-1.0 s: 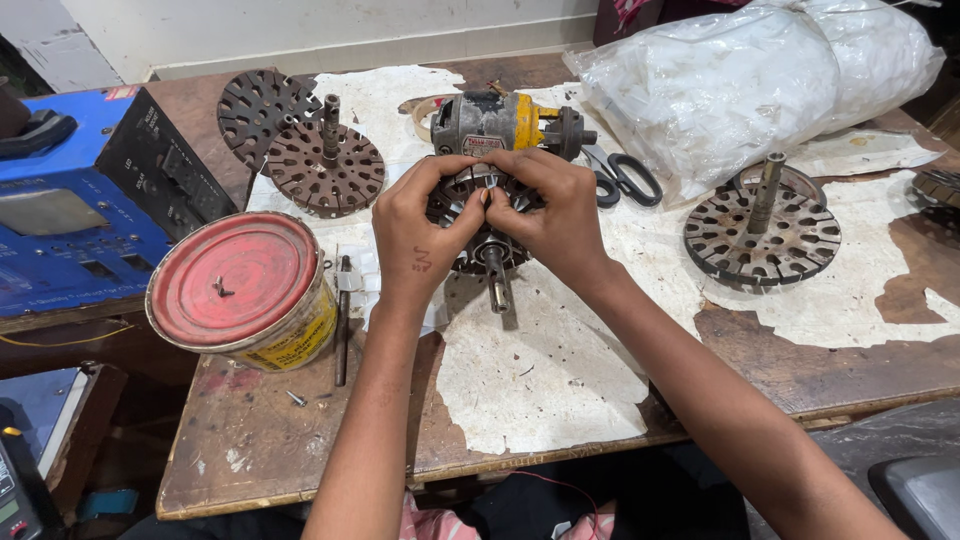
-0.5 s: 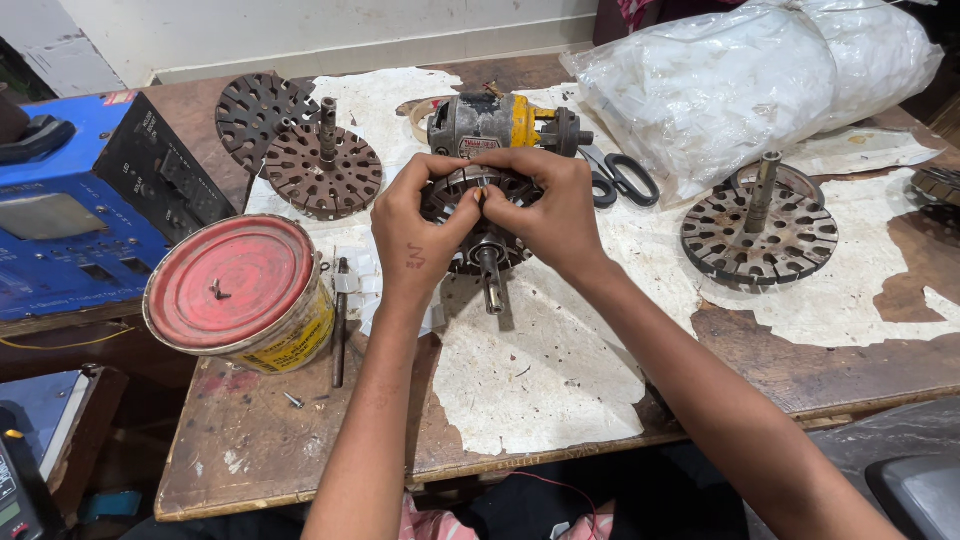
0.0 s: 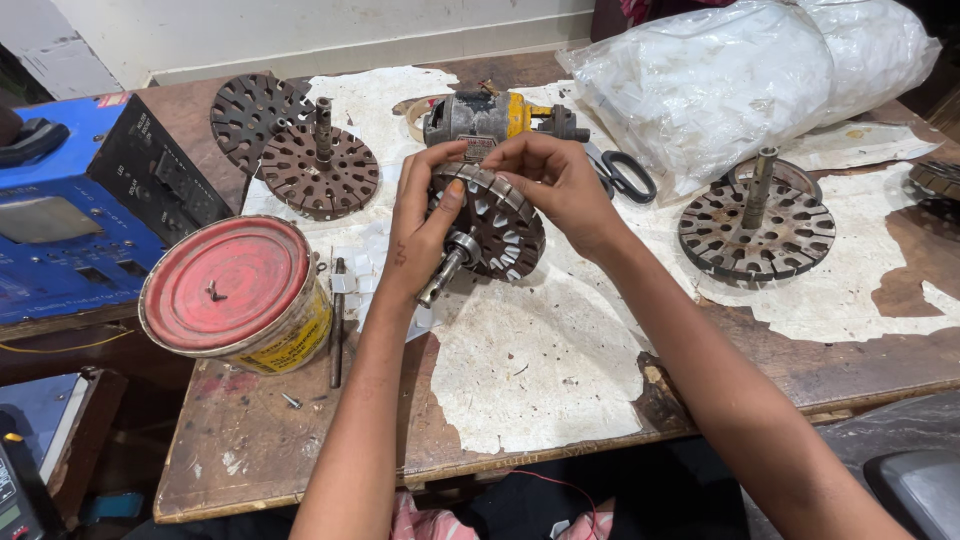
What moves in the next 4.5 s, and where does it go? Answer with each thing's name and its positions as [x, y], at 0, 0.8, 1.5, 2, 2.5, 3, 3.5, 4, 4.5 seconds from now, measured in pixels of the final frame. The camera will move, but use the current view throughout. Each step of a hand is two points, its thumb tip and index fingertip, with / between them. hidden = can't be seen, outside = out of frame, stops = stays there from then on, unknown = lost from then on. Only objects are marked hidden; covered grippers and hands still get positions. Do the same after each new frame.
slotted metal stator with shaft and white inserts: [483, 225] [484, 223] [484, 221] [464, 216] [455, 210] [465, 210] [472, 215] stops
small translucent insulation piece: hidden hidden [556, 142] [545, 198] [574, 360] hidden hidden hidden hidden
left hand: [463, 180]/[461, 146] [481, 179]/[460, 158] [480, 176]/[452, 161] [444, 175]/[421, 194] [424, 169]/[424, 170] [442, 182]/[440, 167] [459, 195]/[451, 174] [464, 196]/[448, 184] [468, 192]/[451, 184]
right hand: [499, 178]/[489, 165] [497, 157]/[486, 166] [570, 131]/[563, 138] [545, 193]/[549, 194] [524, 168]/[521, 156] [485, 185]/[496, 168] [485, 194]/[484, 169] [481, 196]/[484, 175] [486, 194]/[493, 174]

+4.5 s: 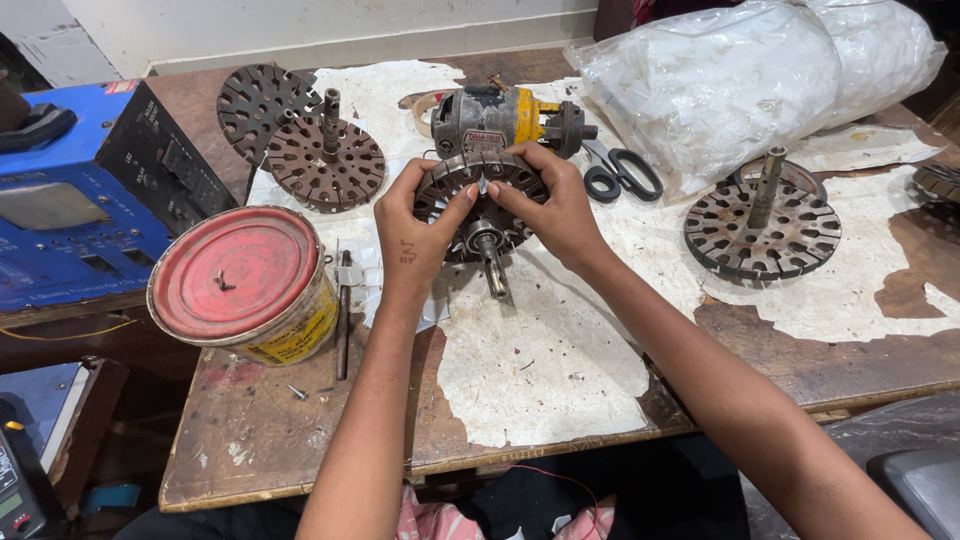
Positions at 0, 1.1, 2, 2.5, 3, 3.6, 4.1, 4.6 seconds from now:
small translucent insulation piece: [483, 185] hidden hidden hidden hidden hidden [518, 166] [538, 178]
left hand: [473, 187]/[457, 178] [477, 199]/[455, 173] [477, 198]/[452, 189] [489, 205]/[462, 173] [492, 203]/[462, 176] [484, 205]/[458, 181] [488, 203]/[463, 180] [474, 194]/[452, 182]
right hand: [491, 190]/[498, 169] [489, 196]/[513, 180] [527, 156]/[491, 167] [505, 177]/[494, 184] [510, 160]/[505, 172] [514, 156]/[489, 169] [520, 164]/[521, 167] [538, 184]/[528, 174]

